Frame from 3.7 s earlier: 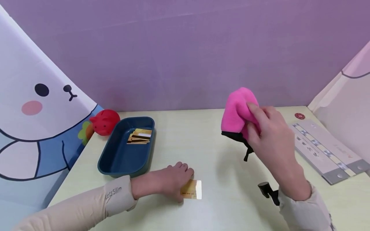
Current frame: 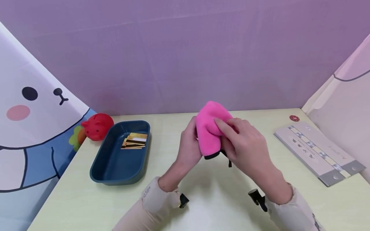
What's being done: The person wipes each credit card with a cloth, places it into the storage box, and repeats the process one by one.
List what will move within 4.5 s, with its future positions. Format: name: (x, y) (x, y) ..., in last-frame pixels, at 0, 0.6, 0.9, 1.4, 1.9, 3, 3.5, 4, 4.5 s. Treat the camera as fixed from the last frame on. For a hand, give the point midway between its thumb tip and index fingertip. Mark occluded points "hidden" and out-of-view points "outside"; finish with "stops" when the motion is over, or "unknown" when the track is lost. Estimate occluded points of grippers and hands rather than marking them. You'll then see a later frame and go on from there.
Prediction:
gold credit card: (206, 120) (213, 128) (211, 127) (204, 115) (199, 115) hidden (213, 125) (209, 123) hidden
pink cloth with black trim: (212, 129) (230, 120) (243, 116) (245, 113) (249, 111) (219, 124) (245, 115) (234, 116) (213, 128)
left hand: (207, 129) (207, 124) (199, 120) (195, 119) (190, 122) (208, 131) (201, 119) (201, 119) (208, 130)
right hand: (219, 128) (236, 118) (249, 112) (255, 109) (259, 106) (226, 124) (252, 110) (243, 114) (219, 129)

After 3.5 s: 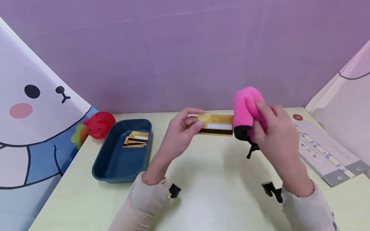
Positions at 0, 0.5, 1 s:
pink cloth with black trim: (248, 114) (237, 115) (215, 127)
left hand: (204, 119) (203, 118) (210, 129)
right hand: (255, 110) (247, 114) (222, 128)

